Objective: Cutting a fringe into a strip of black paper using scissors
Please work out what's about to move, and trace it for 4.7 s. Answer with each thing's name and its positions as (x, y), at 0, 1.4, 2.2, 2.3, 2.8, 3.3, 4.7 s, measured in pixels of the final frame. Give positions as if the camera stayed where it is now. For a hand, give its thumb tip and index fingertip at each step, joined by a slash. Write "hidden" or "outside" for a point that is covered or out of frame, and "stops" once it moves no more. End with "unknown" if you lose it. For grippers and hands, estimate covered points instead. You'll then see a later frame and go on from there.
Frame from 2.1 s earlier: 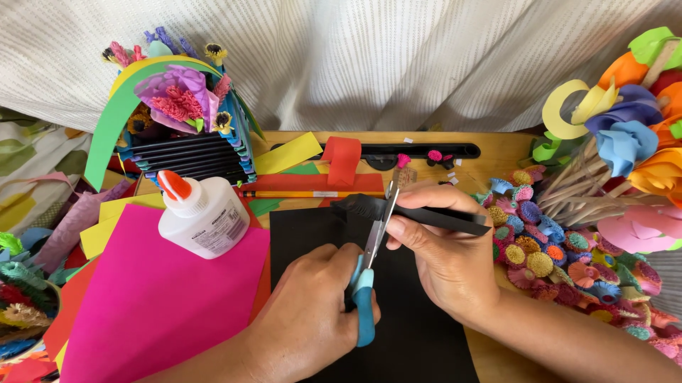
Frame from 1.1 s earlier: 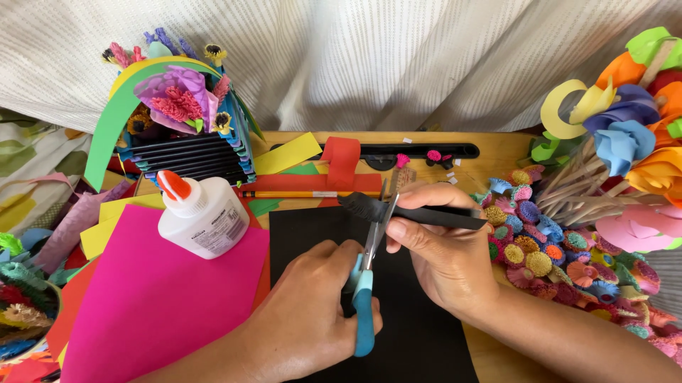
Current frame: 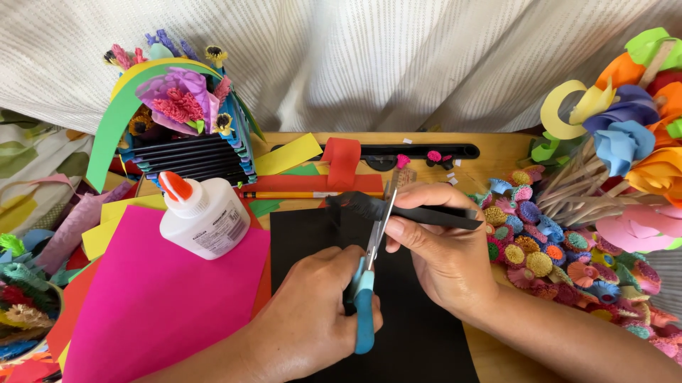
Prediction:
blue-handled scissors: (369, 265) (355, 321) stops
black paper strip: (405, 213) (399, 199) (380, 222) (378, 219) (386, 225) (373, 219) (379, 227)
left hand: (376, 307)/(360, 297) (338, 227)/(338, 192) (338, 229)/(333, 235) (337, 228)/(331, 237) (336, 230)/(329, 242) (330, 226)/(325, 238) (334, 234)/(333, 245)
right hand: (389, 227)/(399, 205) (382, 204)/(380, 196) (357, 238)/(358, 200) (371, 241)/(358, 197) (347, 243)/(345, 199) (366, 242)/(347, 197) (361, 238)/(348, 206)

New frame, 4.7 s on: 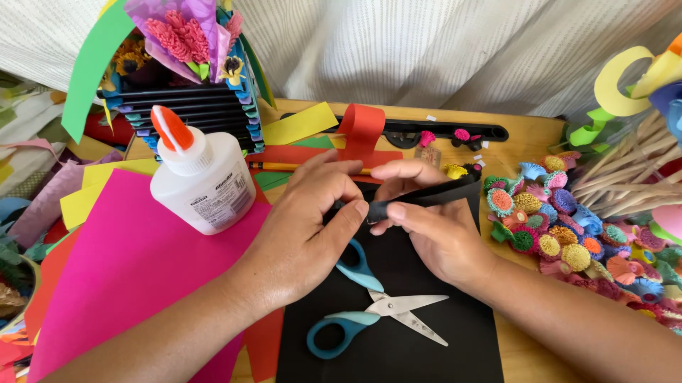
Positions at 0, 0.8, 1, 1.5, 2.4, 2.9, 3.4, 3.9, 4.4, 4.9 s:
left hand: (360, 204)/(358, 217) (362, 210)/(358, 212) (362, 210)/(357, 213) (361, 211)/(359, 216) (361, 210)/(357, 218) (355, 199)/(361, 208) (361, 209)/(360, 210) (359, 201)/(360, 206) (363, 204)/(361, 200) (389, 222)/(385, 212)
right hand: (393, 209)/(375, 175) (382, 216)/(376, 177) (390, 216)/(374, 172) (384, 215)/(370, 177) (369, 222)/(366, 181) (371, 218)/(366, 180) (367, 224)/(367, 176) (368, 230)/(368, 191) (394, 202)/(388, 200) (388, 219)/(398, 218)

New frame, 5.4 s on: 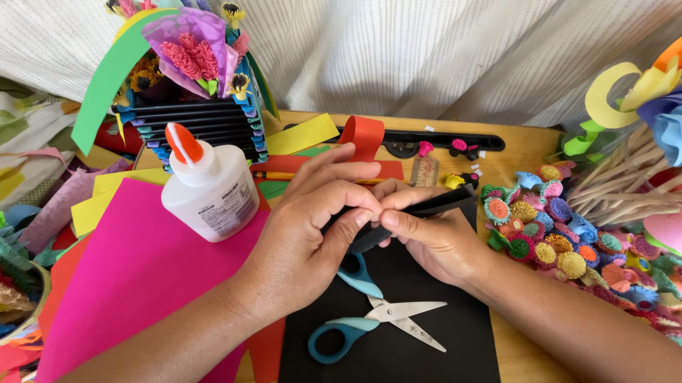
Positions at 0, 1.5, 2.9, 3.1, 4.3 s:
black paper strip: (420, 210) (427, 191) (433, 196) (435, 197) (411, 190)
left hand: (369, 210)/(376, 209) (374, 240)/(366, 230) (367, 212)/(360, 215) (365, 210)/(360, 215) (367, 201)/(369, 229)
right hand: (387, 219)/(376, 216) (400, 189)/(389, 188) (382, 217)/(381, 181) (390, 221)/(381, 169) (369, 232)/(363, 187)

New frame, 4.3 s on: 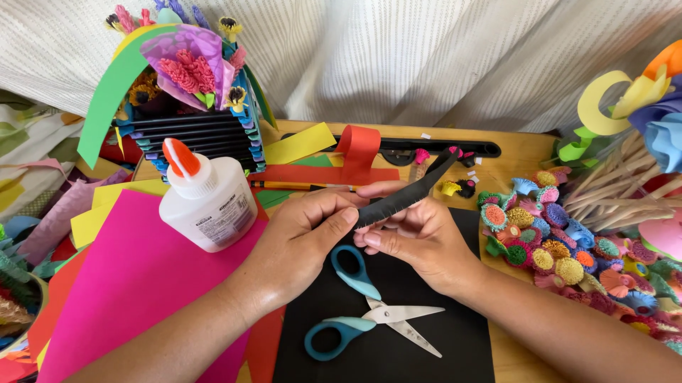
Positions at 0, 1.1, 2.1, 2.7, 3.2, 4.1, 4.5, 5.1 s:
black paper strip: (405, 198) (411, 199) (429, 206) (430, 210) (431, 212) (428, 212) (428, 210) (416, 203)
left hand: (362, 210)/(364, 237) (358, 215)/(360, 222) (361, 219)/(354, 219) (371, 223)/(377, 217) (367, 225)/(368, 235) (365, 228)/(357, 239) (356, 206)/(326, 235) (366, 221)/(359, 228)
right hand: (365, 240)/(358, 195) (381, 221)/(383, 190) (387, 214)/(386, 196) (377, 229)/(381, 191) (373, 240)/(375, 199) (372, 238)/(372, 204) (371, 235)/(374, 203) (376, 236)/(380, 196)

